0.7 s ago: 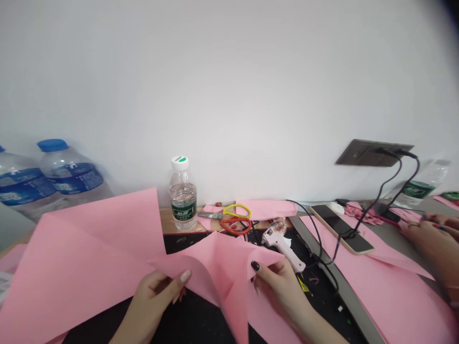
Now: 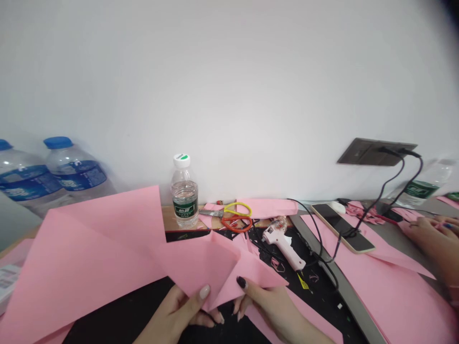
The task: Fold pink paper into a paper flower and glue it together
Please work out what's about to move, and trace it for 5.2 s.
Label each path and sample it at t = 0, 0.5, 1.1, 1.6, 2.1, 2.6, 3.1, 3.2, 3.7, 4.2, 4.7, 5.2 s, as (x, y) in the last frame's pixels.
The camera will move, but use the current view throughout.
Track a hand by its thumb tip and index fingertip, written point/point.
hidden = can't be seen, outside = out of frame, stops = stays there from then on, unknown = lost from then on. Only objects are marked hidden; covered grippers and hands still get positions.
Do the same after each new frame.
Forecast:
pink origami paper square: (219, 268) (229, 266) (228, 242) (234, 245) (229, 240) (231, 251) (223, 244) (224, 243) (224, 244) (227, 242) (225, 243) (216, 249)
left hand: (209, 285)/(216, 295) (216, 281)/(221, 306) (223, 256)/(221, 291) (222, 255)/(219, 287) (208, 250)/(213, 274) (225, 264)/(229, 284) (225, 267)/(231, 261) (226, 267)/(232, 259) (228, 267)/(230, 256) (229, 264)/(235, 253) (226, 262)/(227, 259) (210, 270)/(196, 251)

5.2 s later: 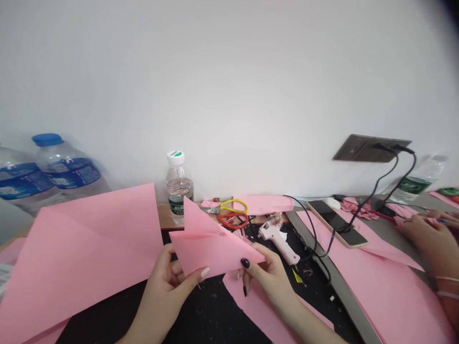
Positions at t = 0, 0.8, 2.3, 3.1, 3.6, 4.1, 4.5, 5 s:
pink origami paper square: (211, 245) (203, 247) (227, 285) (227, 285) (227, 284) (226, 287) (226, 287) (228, 293)
left hand: (205, 265)/(191, 247) (200, 266)/(197, 262) (214, 284)/(212, 298) (211, 274)/(211, 293) (210, 273)/(209, 293) (214, 284)/(206, 302) (213, 288)/(199, 307) (217, 306)/(198, 320)
right hand: (243, 258)/(243, 263) (240, 261)/(241, 264) (234, 278)/(225, 278) (234, 271)/(225, 275) (232, 272)/(224, 273) (232, 274)/(223, 277) (228, 278)/(221, 281) (219, 303)/(217, 301)

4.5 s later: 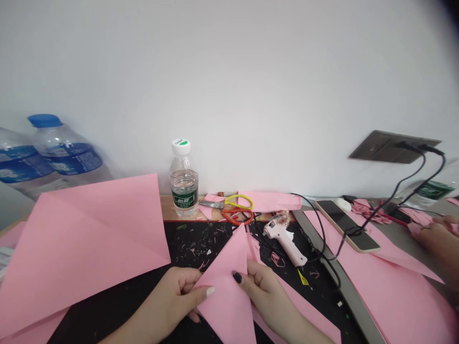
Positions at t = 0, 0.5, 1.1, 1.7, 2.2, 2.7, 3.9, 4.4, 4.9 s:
pink origami paper square: (229, 288) (232, 294) (222, 303) (214, 279) (210, 284) (209, 285) (211, 278) (211, 284) (212, 287)
left hand: (216, 287)/(201, 305) (219, 305)/(199, 319) (212, 282)/(192, 302) (208, 274)/(217, 253) (205, 276)/(212, 246) (206, 273)/(213, 247) (201, 274)/(213, 244) (208, 296)/(226, 268) (201, 292)/(226, 271)
right hand: (234, 280)/(225, 281) (222, 305)/(220, 301) (243, 265)/(244, 266) (247, 254)/(243, 251) (246, 257)/(253, 283) (243, 264)/(245, 287) (239, 267)/(248, 287) (243, 276)/(252, 282) (257, 286)/(232, 283)

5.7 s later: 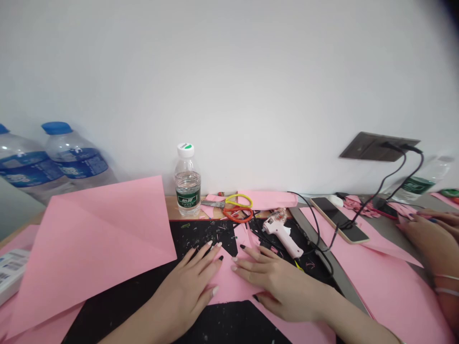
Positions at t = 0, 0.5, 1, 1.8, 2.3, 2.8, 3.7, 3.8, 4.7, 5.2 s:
right hand: (261, 297)/(233, 269) (243, 305)/(230, 259) (291, 309)/(271, 296) (273, 284)/(259, 284) (271, 282)/(250, 282) (269, 283)/(247, 283) (231, 259)/(238, 267) (232, 255)/(239, 265) (236, 252)/(236, 261) (237, 253)/(242, 263)

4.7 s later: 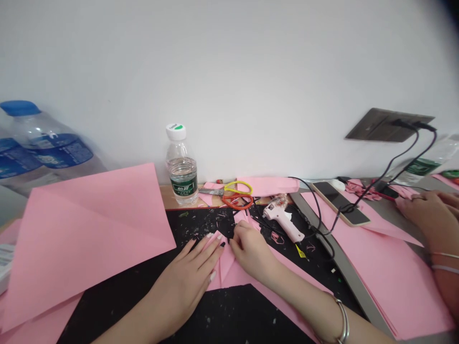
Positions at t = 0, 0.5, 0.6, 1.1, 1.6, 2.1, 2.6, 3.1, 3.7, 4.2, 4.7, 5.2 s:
pink origami paper square: (216, 267) (216, 266) (216, 266) (218, 266) (217, 266) (220, 266) (220, 267) (217, 268) (221, 275) (216, 260) (214, 235) (233, 251)
left hand: (208, 270)/(228, 248) (206, 269)/(226, 248) (209, 269)/(227, 248) (223, 274)/(230, 249) (218, 273)/(228, 246) (220, 271)/(230, 244) (218, 267)/(230, 243) (210, 267)/(229, 245) (217, 265)/(224, 238) (205, 242)/(204, 218) (197, 229)/(193, 238) (221, 257)/(220, 273)
right hand: (236, 239)/(236, 247) (237, 240)/(243, 249) (236, 239)/(242, 248) (240, 246)/(236, 238) (232, 281)/(225, 250) (237, 280)/(227, 250) (231, 288)/(227, 253) (226, 338)/(217, 295) (235, 255)/(237, 254) (237, 230)/(231, 231) (237, 212)/(243, 192) (232, 234)/(243, 244)

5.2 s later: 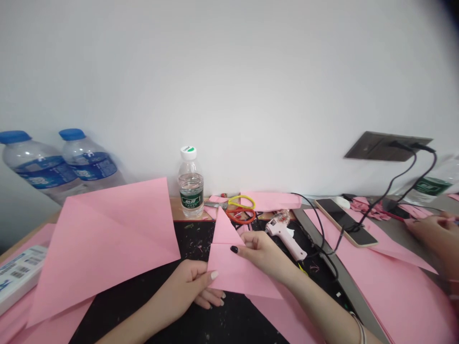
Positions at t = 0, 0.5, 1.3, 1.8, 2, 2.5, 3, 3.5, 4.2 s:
pink origami paper square: (235, 265) (228, 285) (227, 279) (224, 278) (224, 276) (223, 278) stops
left hand: (223, 270)/(221, 287) (215, 260)/(200, 283) (219, 302)/(217, 317) (218, 287)/(227, 279) (214, 290)/(226, 277) (214, 292)/(228, 281) (220, 291)/(226, 280) (218, 292)/(225, 282) (217, 291)/(223, 270)
right hand: (233, 247)/(244, 258) (228, 269)/(250, 269) (249, 256)/(250, 252) (252, 252)/(256, 255) (236, 306)/(227, 281) (249, 275)/(240, 252) (254, 248)/(255, 253) (249, 251)/(256, 261) (242, 284)/(226, 271)

